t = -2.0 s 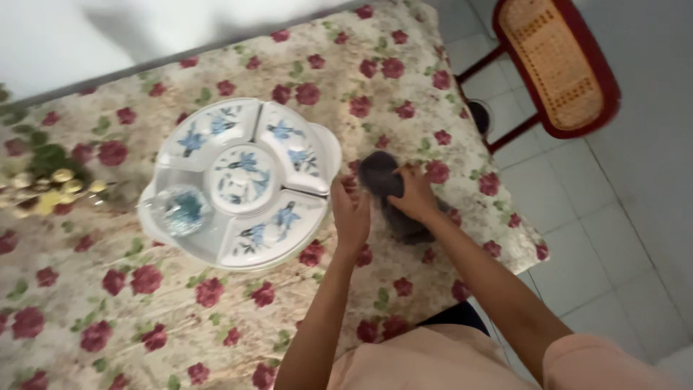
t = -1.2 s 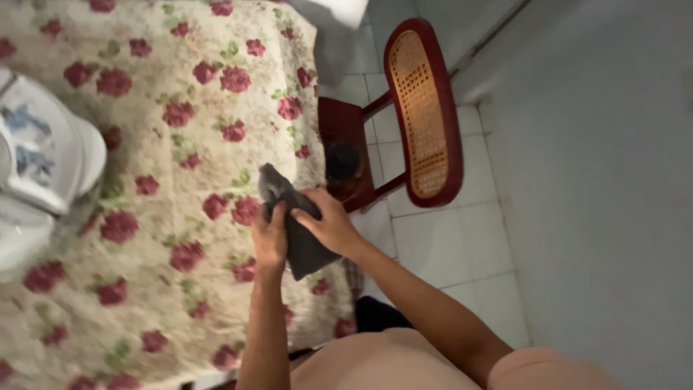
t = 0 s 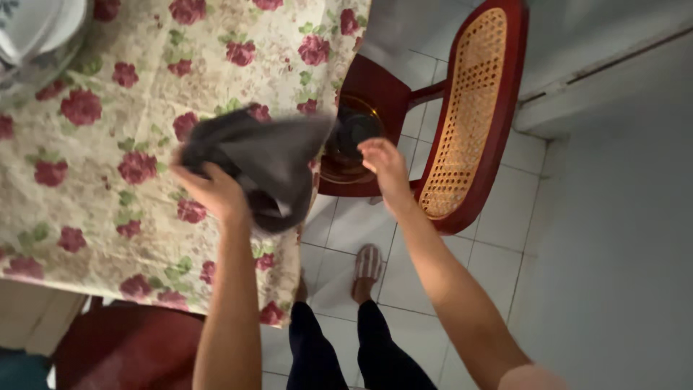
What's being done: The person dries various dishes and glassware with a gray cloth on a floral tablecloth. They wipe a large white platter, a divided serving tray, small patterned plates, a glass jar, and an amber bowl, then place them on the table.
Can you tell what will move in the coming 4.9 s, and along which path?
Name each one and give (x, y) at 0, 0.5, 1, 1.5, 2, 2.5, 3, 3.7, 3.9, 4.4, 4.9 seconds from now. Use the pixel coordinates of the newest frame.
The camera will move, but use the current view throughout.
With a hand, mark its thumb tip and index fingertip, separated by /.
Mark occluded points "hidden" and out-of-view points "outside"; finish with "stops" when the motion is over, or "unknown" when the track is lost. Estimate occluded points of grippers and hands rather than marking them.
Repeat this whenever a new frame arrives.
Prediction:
amber glass bowl: (349, 143) (349, 143) (362, 191) (346, 209) (341, 223) (333, 232) (326, 242) (296, 293) (294, 301) (257, 277) (216, 96)
glass pitcher with black handle: (355, 139) (355, 139) (355, 139) (330, 188) (330, 206) (321, 211) (314, 227) (285, 291) (282, 304) (239, 290) (204, 96)
black round pitcher lid: (358, 134) (358, 134) (358, 134) (329, 187) (330, 205) (320, 211) (313, 226) (285, 292) (281, 305) (236, 291) (202, 97)
left hand: (206, 165)/(180, 144) (370, 191)/(366, 182) (332, 213)/(330, 217) (320, 216)/(311, 223) (317, 233)/(314, 242) (311, 231)/(300, 241) (303, 248)/(290, 261) (277, 322)/(275, 338) (270, 334)/(270, 348) (218, 324)/(225, 327) (183, 144)/(191, 160)
right hand: (363, 151)/(362, 147) (374, 96)/(376, 100) (350, 147)/(347, 139) (349, 174)/(346, 174) (350, 187)/(349, 197) (347, 196)/(344, 204) (338, 205)/(335, 214) (286, 253)/(298, 247) (280, 257)/(301, 249) (240, 215)/(261, 214) (202, 34)/(221, 64)

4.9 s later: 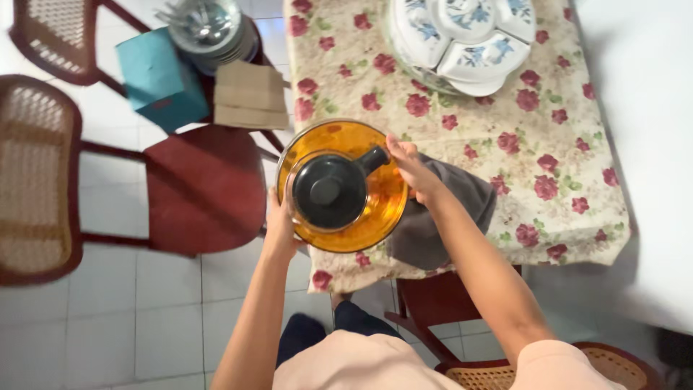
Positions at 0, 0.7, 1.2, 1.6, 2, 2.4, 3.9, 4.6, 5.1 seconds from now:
amber glass bowl: (343, 186) (389, 68) (389, 65) (381, 39) stops
glass pitcher with black handle: (330, 192) (379, 68) (379, 67) (382, 36) (386, 37) (434, 16) (526, 6) (530, 14) (523, 24)
black round pitcher lid: (328, 191) (378, 68) (378, 67) (380, 35) (387, 34) (444, 7) (536, 30) (543, 29) (582, 28)
left hand: (288, 180)/(284, 181) (349, 47)/(332, 63) (351, 50)/(330, 62) (339, 60)/(336, 41) (388, 74)/outside (433, 60)/outside (524, 65)/outside (518, 72)/outside (504, 72)/outside
right hand: (391, 137)/(380, 155) (440, 46)/(434, 68) (439, 46)/(429, 65) (392, 36)/(405, 20) (384, 60)/(393, 33) (437, 39)/(460, 8) (556, 19)/(551, 56) (555, 26)/(552, 55) (600, 32)/(579, 63)

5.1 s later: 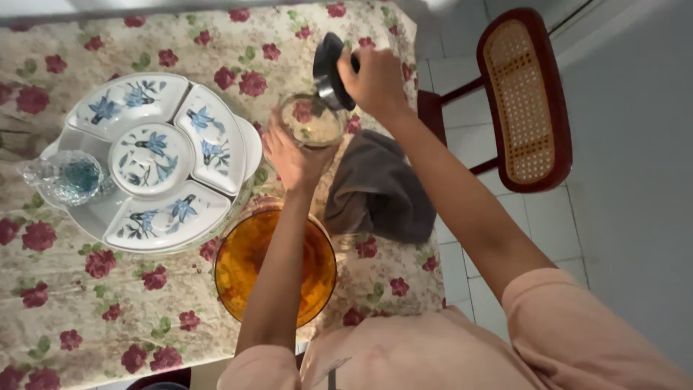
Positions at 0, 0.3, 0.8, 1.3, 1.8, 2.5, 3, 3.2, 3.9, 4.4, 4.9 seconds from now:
gray cloth: (377, 193) (377, 193) (377, 193) (377, 193) (408, 194) (386, 159) (412, 204) (400, 195) (405, 191) (399, 193) (405, 185)
glass pitcher with black handle: (309, 122) (295, 131) (312, 141) stops
black round pitcher lid: (332, 73) (353, 85) (382, 127) (378, 158) (372, 153) (367, 144) (405, 146) (405, 151) (365, 146) (378, 140) (390, 141)
left hand: (339, 141)/(275, 104) (326, 149)/(255, 122) (326, 168)/(271, 136) (360, 160)/(356, 148) (338, 156)/(350, 136) (330, 148)/(351, 126) (395, 157)/(380, 132) (395, 157)/(390, 136) (319, 161)/(328, 138) (331, 155)/(325, 131) (349, 154)/(369, 127)
right hand: (342, 58)/(359, 78) (359, 64)/(372, 81) (381, 124)/(400, 119) (425, 150)/(431, 137) (465, 169)/(452, 152) (416, 190)/(406, 184) (434, 166)/(437, 150) (436, 145)/(434, 133) (432, 156)/(428, 156) (424, 170)/(423, 161) (431, 133)/(439, 103)

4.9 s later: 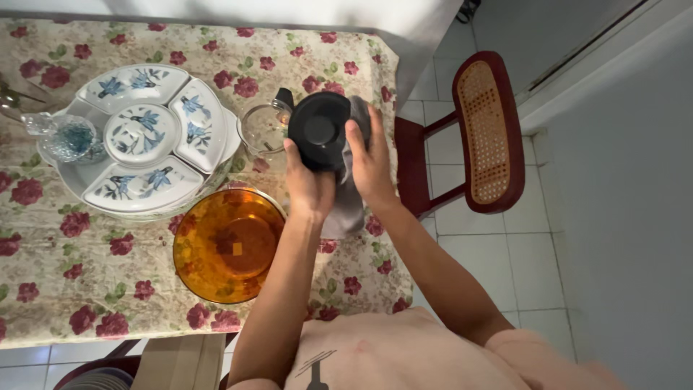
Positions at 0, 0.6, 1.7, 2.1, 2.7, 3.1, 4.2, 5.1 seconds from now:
gray cloth: (349, 184) (356, 198) (359, 219) (375, 207) (345, 209) (359, 214) (378, 222) (431, 162)
black round pitcher lid: (322, 131) (326, 140) (320, 122) (309, 125) (311, 144) (326, 154) (335, 141) (320, 184)
left hand: (286, 138)/(309, 119) (348, 181)/(313, 96) (339, 157)/(296, 85) (333, 153)/(277, 96) (307, 148)/(309, 127) (300, 155)/(329, 139) (351, 150)/(317, 127) (380, 210)/(381, 209)
right hand: (352, 124)/(366, 104) (352, 123)/(351, 102) (361, 142)/(359, 135) (347, 158)/(346, 156) (326, 173)/(325, 164) (355, 115)/(352, 108) (383, 159)/(381, 155) (497, 96)/(470, 104)

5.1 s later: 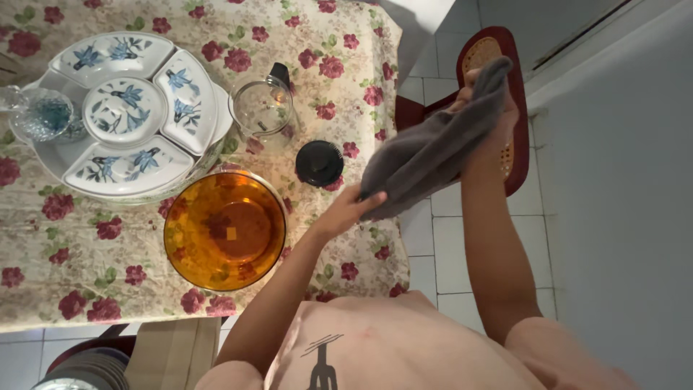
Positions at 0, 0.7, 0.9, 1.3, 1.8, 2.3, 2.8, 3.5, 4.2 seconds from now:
gray cloth: (433, 149) (363, 186) (379, 192) (389, 183) (375, 182) (367, 173) (350, 117) (396, 123) (371, 135)
glass pitcher with black handle: (263, 107) (263, 107) (263, 107) (263, 107) (270, 115) (270, 132) (306, 145) (329, 147) (341, 149)
left hand: (379, 197)/(380, 196) (415, 143)/(405, 139) (388, 150)/(389, 136) (343, 172)/(342, 158) (292, 78)/(275, 70) (297, 97)/(290, 101) (316, 84)/(315, 100) (348, 105)/(340, 110) (346, 134)/(325, 118)
right hand: (506, 81)/(477, 88) (427, 159)/(412, 88) (402, 146)/(401, 132) (448, 161)/(402, 152) (382, 139)/(381, 147) (390, 130)/(372, 136) (344, 109)/(340, 96) (434, 96)/(413, 88) (350, 128)/(335, 99)

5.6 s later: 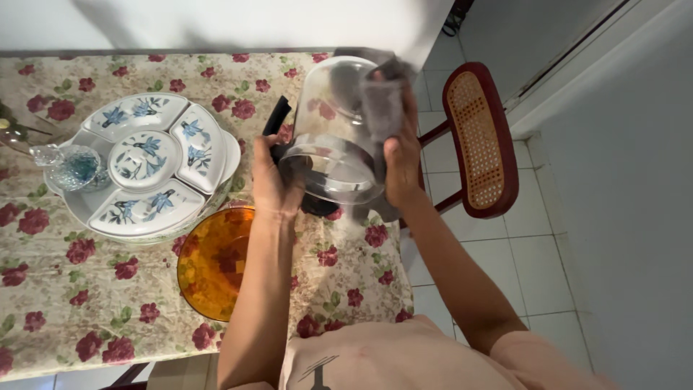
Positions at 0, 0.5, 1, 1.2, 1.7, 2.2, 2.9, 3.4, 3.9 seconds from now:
gray cloth: (381, 114) (379, 188) (376, 184) (371, 167) (365, 133) (370, 198) (340, 251) (342, 261) (342, 261)
glass pitcher with black handle: (336, 132) (348, 138) (343, 117) (337, 118) (318, 109) (335, 151) (279, 139) (268, 144) (275, 150)
black round pitcher lid: (318, 202) (318, 202) (318, 202) (318, 202) (318, 202) (318, 202) (318, 202) (319, 197) (335, 106)
left hand: (266, 133)/(278, 142) (272, 138)/(290, 138) (286, 116)/(299, 138) (292, 120)/(304, 136) (291, 132)/(289, 146) (266, 163)/(278, 178) (231, 152)/(238, 167) (236, 160)/(230, 165) (256, 163)/(238, 157)
right hand: (404, 140)/(399, 103) (415, 101)/(377, 96) (398, 120)/(368, 119) (393, 104)/(379, 116) (361, 138)/(367, 97) (379, 126)/(366, 126) (326, 233)/(337, 235) (324, 208)/(316, 191) (352, 115)/(340, 92)

